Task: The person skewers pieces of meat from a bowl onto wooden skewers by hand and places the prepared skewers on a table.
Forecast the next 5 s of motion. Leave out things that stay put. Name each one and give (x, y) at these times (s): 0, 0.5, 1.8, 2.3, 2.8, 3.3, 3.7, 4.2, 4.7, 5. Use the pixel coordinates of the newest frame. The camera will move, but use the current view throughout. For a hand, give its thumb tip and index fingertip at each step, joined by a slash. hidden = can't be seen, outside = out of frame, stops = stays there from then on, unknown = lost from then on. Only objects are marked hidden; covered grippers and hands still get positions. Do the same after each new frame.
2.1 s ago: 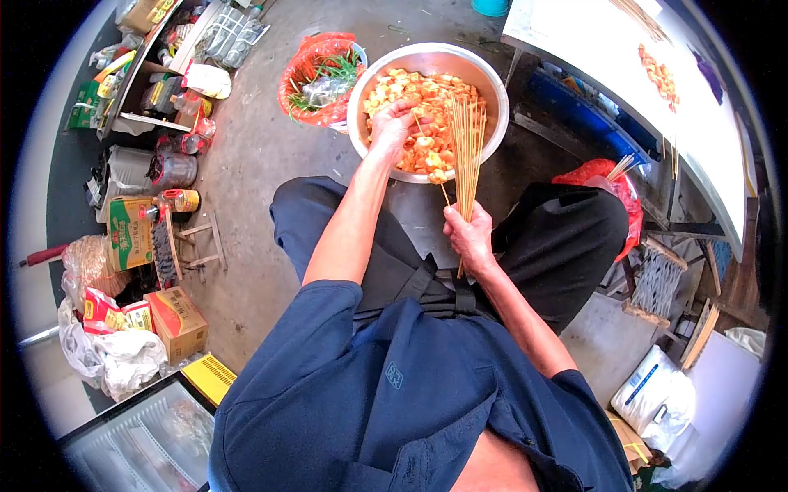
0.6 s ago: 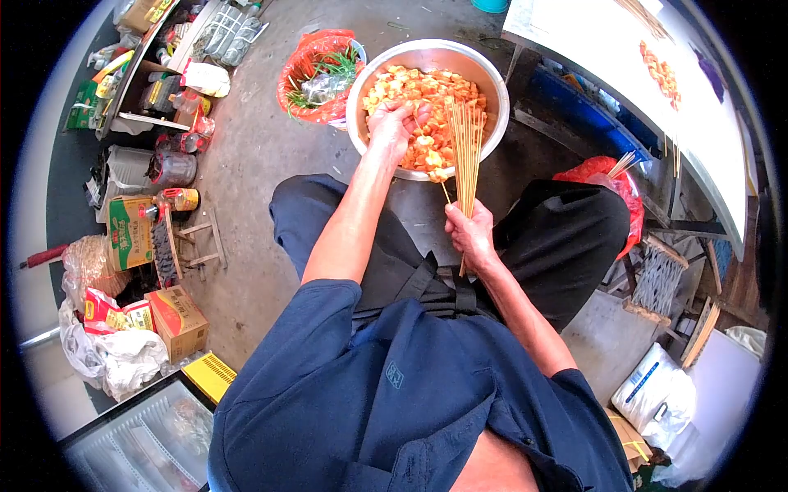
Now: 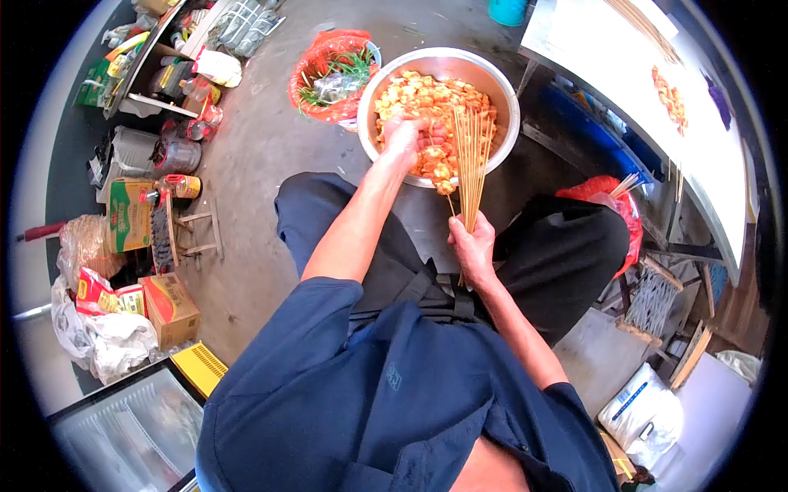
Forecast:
bundle of wooden skewers: (470, 187) (472, 197) (468, 182) (466, 186) (469, 184) (475, 187) (481, 177) (486, 169) (475, 185) (479, 173)
wooden skewer with meat: (443, 178) (446, 189) (443, 177) (436, 179) (443, 180) (449, 180) (455, 171) (467, 129) (646, 84) (660, 108)
left hand: (427, 120)/(426, 117) (433, 131)/(431, 130) (423, 119)/(415, 120) (415, 115)/(407, 114) (419, 118)/(414, 113) (440, 135)/(434, 131) (449, 136)/(447, 130) (484, 49)/(490, 40) (664, 57)/(655, 54) (657, 49)/(650, 41)
right hand: (451, 221)/(454, 224) (450, 226)/(453, 229) (449, 214)/(453, 216) (446, 218)/(448, 221) (453, 217)/(455, 220) (453, 216)/(455, 219) (458, 203)/(460, 207) (476, 199)/(464, 209) (469, 208)/(460, 216) (471, 209)/(464, 211)

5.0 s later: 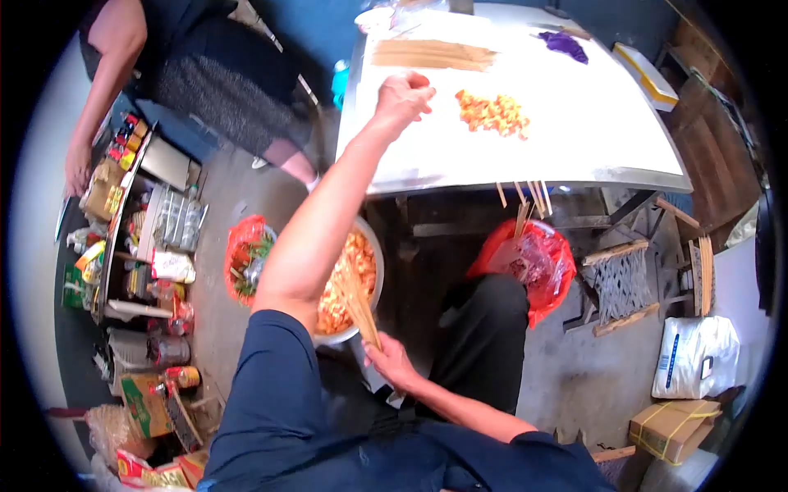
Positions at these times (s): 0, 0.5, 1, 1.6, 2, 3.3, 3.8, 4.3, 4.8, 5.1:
bundle of wooden skewers: (362, 315) (360, 328) (365, 327) (367, 328) (370, 330) (367, 330) (367, 332) stops
piece of marinated meat: hidden hidden hidden hidden (325, 290) (304, 283) (306, 281) (308, 283) (315, 293) (320, 294)
left hand: (435, 91)/(429, 87) (291, 289)/(292, 287) (314, 317)/(312, 313) (322, 302)/(323, 293) (332, 299)/(329, 294) (314, 293)/(310, 275) (309, 280)/(308, 276) (315, 281)/(312, 278) (317, 286)/(317, 281) (323, 290)/(321, 285)

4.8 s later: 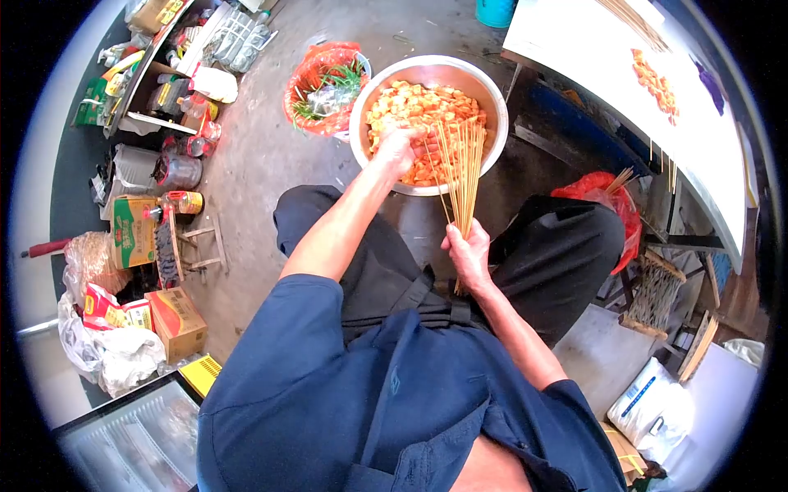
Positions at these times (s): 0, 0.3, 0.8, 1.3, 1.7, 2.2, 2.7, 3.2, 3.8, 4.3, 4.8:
bundle of wooden skewers: (463, 204) (461, 207) (457, 208) (459, 197) (461, 200) (460, 209) (462, 196) (463, 195) (464, 208) (462, 188) (468, 180)
wooden skewer with meat: (437, 182) (436, 188) (432, 193) (430, 183) (434, 185) (430, 195) (431, 184) (432, 183) (436, 193) (435, 174) (443, 163)
piece of marinated meat: (416, 134) (418, 138) (418, 144) (407, 133) (412, 137) (417, 146) (409, 136) (407, 133) (419, 146) (431, 145) (444, 152)
left hand: (424, 127)/(423, 122) (425, 135)/(423, 130) (424, 141)/(422, 139) (410, 129)/(406, 124) (417, 133)/(413, 129) (423, 143)/(423, 142) (409, 130)/(408, 129) (408, 127)/(407, 122) (427, 140)/(427, 140) (434, 139)/(429, 138) (446, 149)/(441, 143)
right hand: (450, 226)/(450, 229) (446, 231)/(447, 233) (443, 236)/(444, 239) (447, 224)/(452, 228) (450, 227)/(454, 229) (441, 235)/(444, 238) (446, 223)/(448, 224) (450, 223)/(452, 225) (445, 235)/(447, 236) (438, 209)/(442, 212) (447, 192)/(449, 195)

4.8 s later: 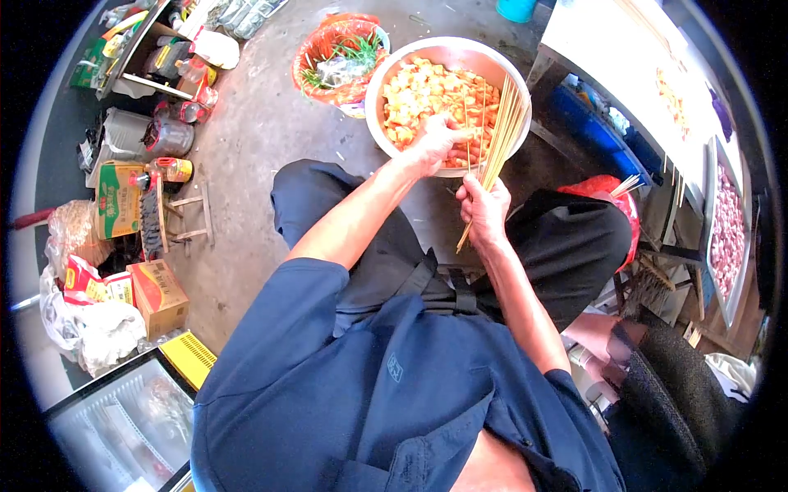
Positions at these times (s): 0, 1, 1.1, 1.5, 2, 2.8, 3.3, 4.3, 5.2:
bundle of wooden skewers: (491, 166) (495, 179) (490, 180) (491, 181) (495, 182) (485, 181) (484, 182) (482, 183) (492, 177)
wooden skewer with meat: (468, 145) (467, 156) (462, 157) (462, 162) (467, 161) (453, 158) (453, 160) (452, 162) (469, 157)
piece of marinated meat: (467, 135) (466, 155) (462, 156) (461, 161) (466, 160) (453, 162) (452, 164) (452, 168) hidden
left hand: (470, 132)/(463, 126) (431, 115)/(432, 115) (431, 111)/(432, 111) (437, 117)/(430, 108) (435, 126)/(437, 120) (434, 96)/(434, 92) (431, 93)/(433, 91) (439, 104)/(431, 99) (469, 131)/(464, 127)
right hand: (469, 175)/(470, 179) (470, 199)/(471, 202) (466, 201)/(467, 204) (467, 202)/(469, 206) (472, 202)/(472, 205) (461, 203)/(463, 205) (460, 206)/(462, 209) (460, 207)/(460, 211) (469, 191)/(470, 195)

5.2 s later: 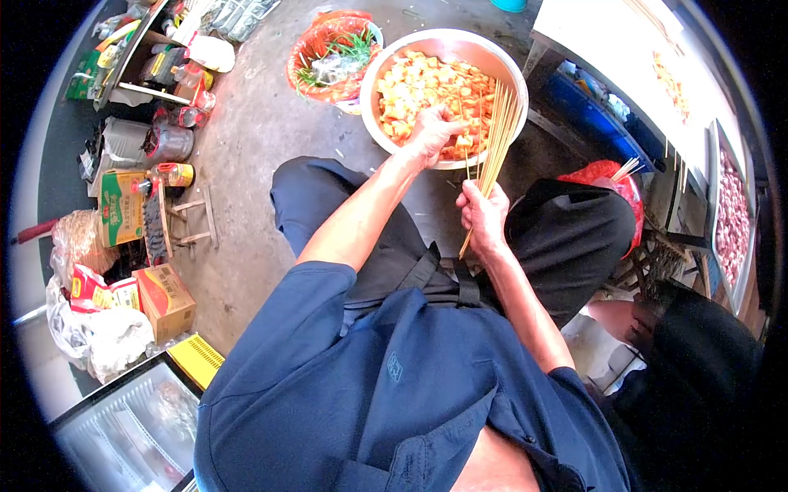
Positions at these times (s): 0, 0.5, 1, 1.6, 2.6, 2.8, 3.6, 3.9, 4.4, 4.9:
left hand: (465, 122)/(460, 119) (441, 130)/(440, 123) (449, 136)/(444, 131) (436, 105)/(432, 99) (438, 140)/(439, 131) (443, 139)/(444, 131) (442, 100)/(445, 100) (439, 98)/(438, 94) (432, 89)/(432, 86) (433, 90)/(427, 86)

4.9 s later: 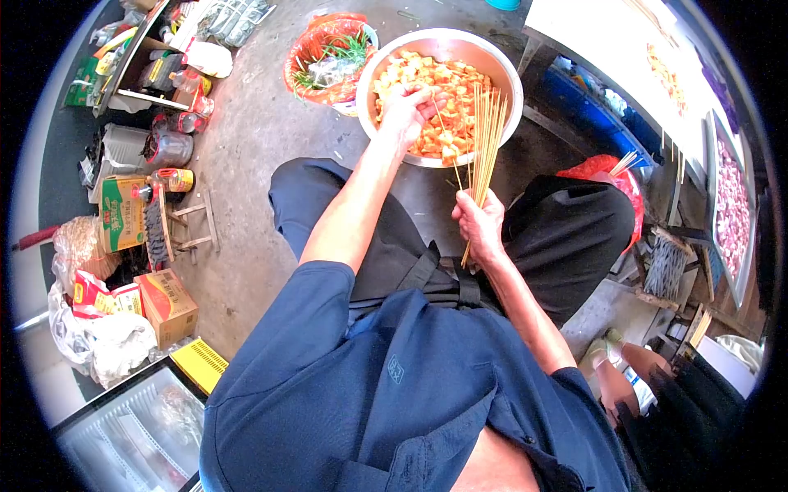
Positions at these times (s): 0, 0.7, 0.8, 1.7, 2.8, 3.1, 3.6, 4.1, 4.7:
bundle of wooden skewers: (483, 170) (482, 174) (482, 172) (482, 169) (512, 171) (513, 172) (503, 171) (487, 172) (486, 173)
wooden skewer with meat: (449, 149) (448, 151) (448, 150) (454, 149) (490, 145) (490, 145) (477, 146) (457, 148) (454, 150)
left hand: (427, 89)/(422, 85) (435, 97)/(431, 93) (431, 96)/(427, 88) (450, 120)/(445, 111) (454, 141)/(455, 137) (458, 148)/(458, 143) (445, 103)/(441, 94) (434, 88)/(434, 84) (432, 87)/(431, 84)
right hand: (461, 194)/(462, 198) (460, 199)/(461, 203) (460, 197)/(462, 201) (458, 190)/(459, 194) (489, 182)/(490, 187) (490, 183)/(491, 187) (480, 186)/(481, 189) (466, 193)/(467, 197) (465, 195)/(466, 198)

